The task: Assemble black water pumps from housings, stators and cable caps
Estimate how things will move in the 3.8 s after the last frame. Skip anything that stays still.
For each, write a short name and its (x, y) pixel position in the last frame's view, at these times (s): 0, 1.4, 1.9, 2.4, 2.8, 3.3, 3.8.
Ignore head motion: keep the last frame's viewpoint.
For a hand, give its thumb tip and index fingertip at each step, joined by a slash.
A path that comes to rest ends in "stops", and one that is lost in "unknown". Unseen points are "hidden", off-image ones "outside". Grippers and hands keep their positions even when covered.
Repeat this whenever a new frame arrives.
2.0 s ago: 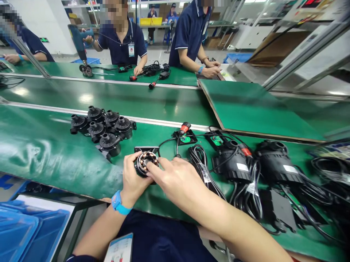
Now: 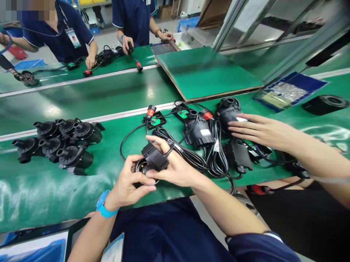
black water pump body with stator: (145, 172) (140, 181) (162, 165) (172, 158) (171, 163) (165, 166) (154, 151)
black round cable cap: (155, 156) (138, 168) (152, 160) (163, 152) (163, 156) (158, 160) hidden
left hand: (154, 186)/(154, 184) (147, 169)/(147, 158) (160, 168)/(163, 151) (172, 156)/(171, 143) (173, 160)/(174, 148) (168, 185)/(155, 150) (156, 157)/(140, 127)
right hand: (149, 176)/(146, 138) (132, 203)/(149, 153) (157, 174)/(173, 137) (164, 170)/(184, 137) (163, 174)/(182, 141) (163, 178)/(171, 152) (197, 140)/(203, 125)

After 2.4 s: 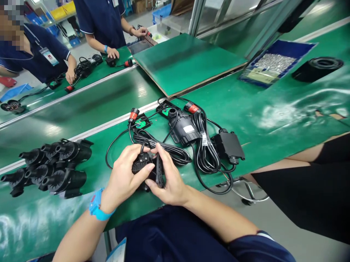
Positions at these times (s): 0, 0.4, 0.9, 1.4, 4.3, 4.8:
black water pump body with stator: (148, 170) (149, 175) (145, 179) (128, 167) (111, 168) (105, 168)
black round cable cap: (142, 162) (144, 166) (140, 171) hidden hidden hidden
black inline control box with red connector: hidden hidden hidden hidden (203, 174) (206, 160)
assembled black pump with cable: (183, 127) (183, 127) (183, 127) (182, 127) (211, 114) (211, 114)
left hand: (150, 165)/(149, 151) (152, 170)/(154, 156) (152, 196)/(136, 160) (132, 172)/(115, 142) (112, 162)/(127, 157) (202, 175)/(202, 158)
right hand: (147, 180)/(158, 144) (147, 185)/(157, 148) (146, 190)/(146, 163) (182, 139)/(184, 122) unknown

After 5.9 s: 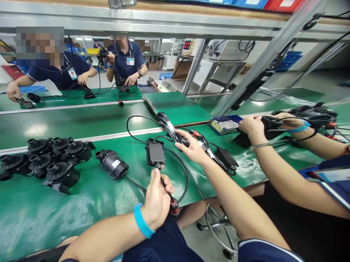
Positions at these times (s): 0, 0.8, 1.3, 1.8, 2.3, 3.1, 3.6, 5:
black water pump body with stator: (113, 164) (113, 164) (129, 150) (140, 146) (140, 145) (147, 142) (149, 142) (184, 145)
coiled black power cable: (171, 130) (153, 145) stops
black inline control box with red connector: (156, 153) (147, 174) (150, 179) (158, 180) (179, 186) (178, 185) (178, 185) (190, 195)
assembled black pump with cable: (198, 142) (198, 142) (198, 142) (198, 142) (198, 142) (201, 150) (198, 147) (221, 144)
left hand: (157, 166)/(163, 171) (147, 187)/(146, 181) (131, 157)/(121, 145) (143, 150)/(132, 139) (142, 150)/(132, 139) (147, 147)/(138, 137) (149, 149)/(141, 136) (184, 159)/(177, 142)
right hand: (176, 144)/(175, 131) (163, 149)/(162, 143) (164, 202)/(163, 182) (186, 198)/(185, 208) (198, 205)/(198, 215) (219, 171)/(218, 161) (199, 154)/(205, 141) (178, 188)/(176, 175)

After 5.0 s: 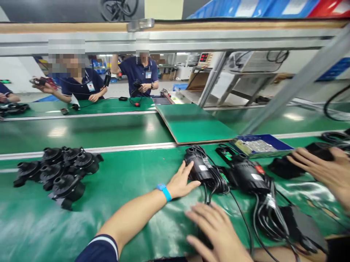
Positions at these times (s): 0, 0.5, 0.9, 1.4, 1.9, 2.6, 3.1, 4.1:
black water pump body with stator: (199, 167) (195, 164) (192, 164) (198, 161) (198, 160) (195, 162) stops
black inline control box with red connector: (207, 237) (227, 227) stops
left hand: (199, 185)/(191, 162) (172, 207)/(175, 192) (173, 207)/(174, 194) (198, 188)/(179, 149) (203, 179)/(185, 144) (159, 226)/(167, 206) unknown
right hand: (191, 225)/(189, 207) (197, 188)/(198, 158) (199, 183)/(184, 160) (206, 180)/(194, 145) (255, 148)/(257, 130) (151, 247)/(153, 222) (115, 243)/(111, 207) (130, 197)/(118, 194)

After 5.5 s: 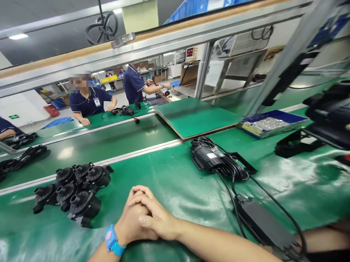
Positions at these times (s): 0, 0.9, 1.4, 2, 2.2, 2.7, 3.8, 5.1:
black water pump body with stator: (208, 156) (208, 156) (208, 156) (208, 156) (208, 156) (208, 156) (209, 150) (257, 147)
empty black pump housing: (84, 207) (84, 207) (83, 196) (127, 211) (126, 214) (139, 194) (146, 209) (135, 187)
left hand: (158, 225)/(158, 214) (156, 214)/(159, 209) (97, 186)/(90, 182) (130, 193)/(128, 197) (130, 195)/(131, 197) (158, 233)/(158, 228) (139, 188)/(142, 188) (136, 193)/(135, 196)
right hand: (141, 220)/(129, 205) (144, 201)/(133, 200) (142, 192)/(138, 191) (137, 201)/(136, 195) (135, 208)/(134, 204) (145, 183)/(142, 179) (179, 167)/(178, 152) (154, 176)/(150, 167)

